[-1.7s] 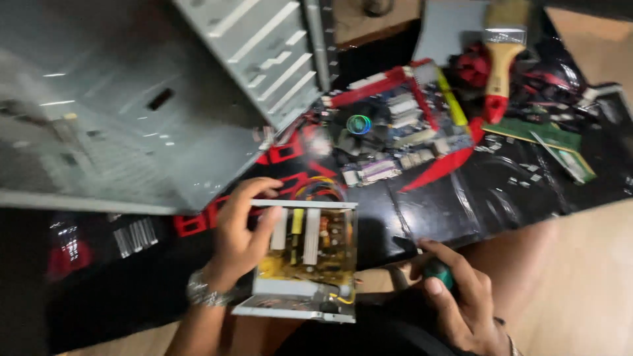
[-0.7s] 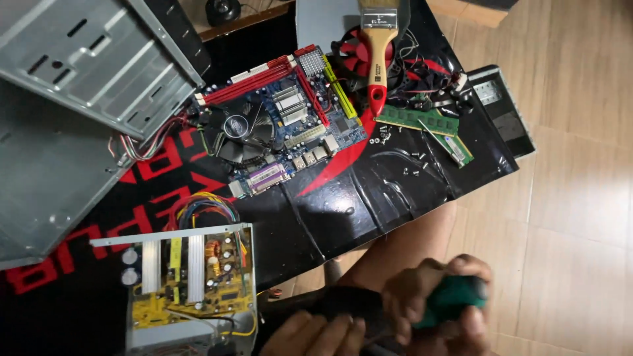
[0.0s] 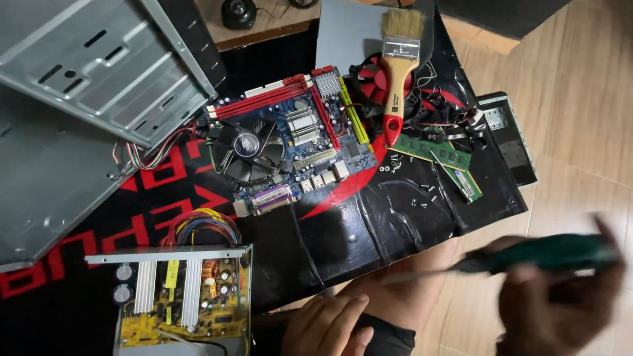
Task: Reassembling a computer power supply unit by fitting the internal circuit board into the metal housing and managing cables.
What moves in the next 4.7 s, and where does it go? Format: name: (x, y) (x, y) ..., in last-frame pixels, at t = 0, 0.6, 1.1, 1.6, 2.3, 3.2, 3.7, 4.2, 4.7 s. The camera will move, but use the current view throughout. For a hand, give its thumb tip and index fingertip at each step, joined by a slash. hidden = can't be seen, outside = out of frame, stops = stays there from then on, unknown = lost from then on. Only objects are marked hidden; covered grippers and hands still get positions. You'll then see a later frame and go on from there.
green-handled screwdriver: (504, 259) (534, 182) (540, 215) (478, 284) (470, 291) (470, 302) (468, 308) (464, 302) (450, 281)
small screw: hidden hidden hidden (350, 279) (347, 293) (343, 304) (341, 313) (348, 321) (339, 308)
left hand: (371, 329)/(361, 299) (359, 323)/(358, 308) (362, 324)/(362, 312) (343, 301)/(345, 270) (339, 303)/(347, 288) (330, 312)/(341, 296) (333, 323)/(336, 310) (335, 329)/(336, 317) (335, 343)/(313, 282)
right hand: (517, 265)/(597, 219) (529, 175)/(624, 174) (536, 213)/(623, 215) (494, 293)/(583, 258) (485, 300)/(568, 262) (494, 313)/(573, 272) (490, 316)/(571, 280) (485, 304)/(532, 269) (473, 282)/(462, 272)

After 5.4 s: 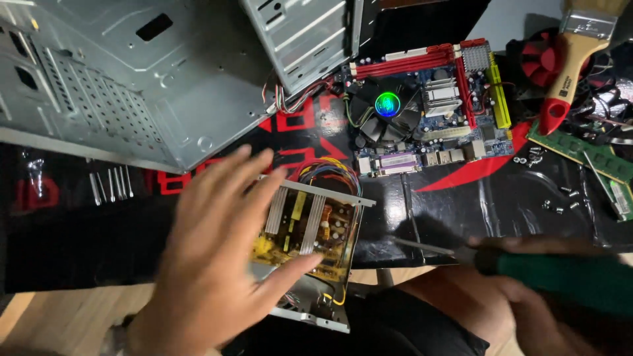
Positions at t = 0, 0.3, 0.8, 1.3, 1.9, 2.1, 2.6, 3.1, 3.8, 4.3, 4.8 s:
green-handled screwdriver: (514, 265) (492, 276) (458, 239) (450, 223) (417, 234) (418, 233) (425, 226) (427, 212) (430, 221) stops
small screw: (394, 239) (375, 235) hidden hidden hidden hidden hidden hidden hidden hidden hidden
left hand: (315, 257)/(279, 173) (332, 247)/(389, 203) (329, 221)/(341, 205) (329, 225)/(339, 208) (336, 237)/(356, 221) (338, 233)/(359, 221) (336, 233)/(363, 219) (341, 237)/(356, 217) (390, 242)/(418, 202) (392, 245)/(423, 200) (397, 245)/(418, 203)
right hand: (498, 286)/(513, 254) (476, 286)/(488, 271) (439, 270)/(469, 217) (455, 238)/(478, 208) (398, 260)/(411, 228) (411, 260)/(423, 230) (412, 252)/(418, 220) (423, 265)/(424, 217) (400, 261)/(393, 210) (389, 243)/(393, 200) (391, 247)/(392, 200)

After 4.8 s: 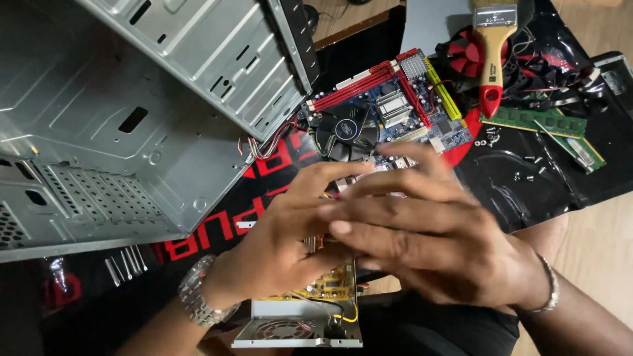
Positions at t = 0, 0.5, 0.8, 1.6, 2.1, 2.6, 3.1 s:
green-handled screwdriver: (375, 233) (375, 231) hidden hidden hidden (371, 220) hidden
left hand: (365, 260)/(370, 219) (364, 260)/(381, 221) (369, 260)/(381, 222) (363, 256)/(381, 226) (357, 256)/(372, 233) (361, 263)/(365, 225) (351, 262)/(374, 224)
right hand: (356, 265)/(338, 226) (356, 277)/(337, 238) (347, 272)/(344, 233) (356, 277)/(333, 240) (343, 283)/(333, 249) (334, 265)/(324, 225) (344, 293)/(323, 258)

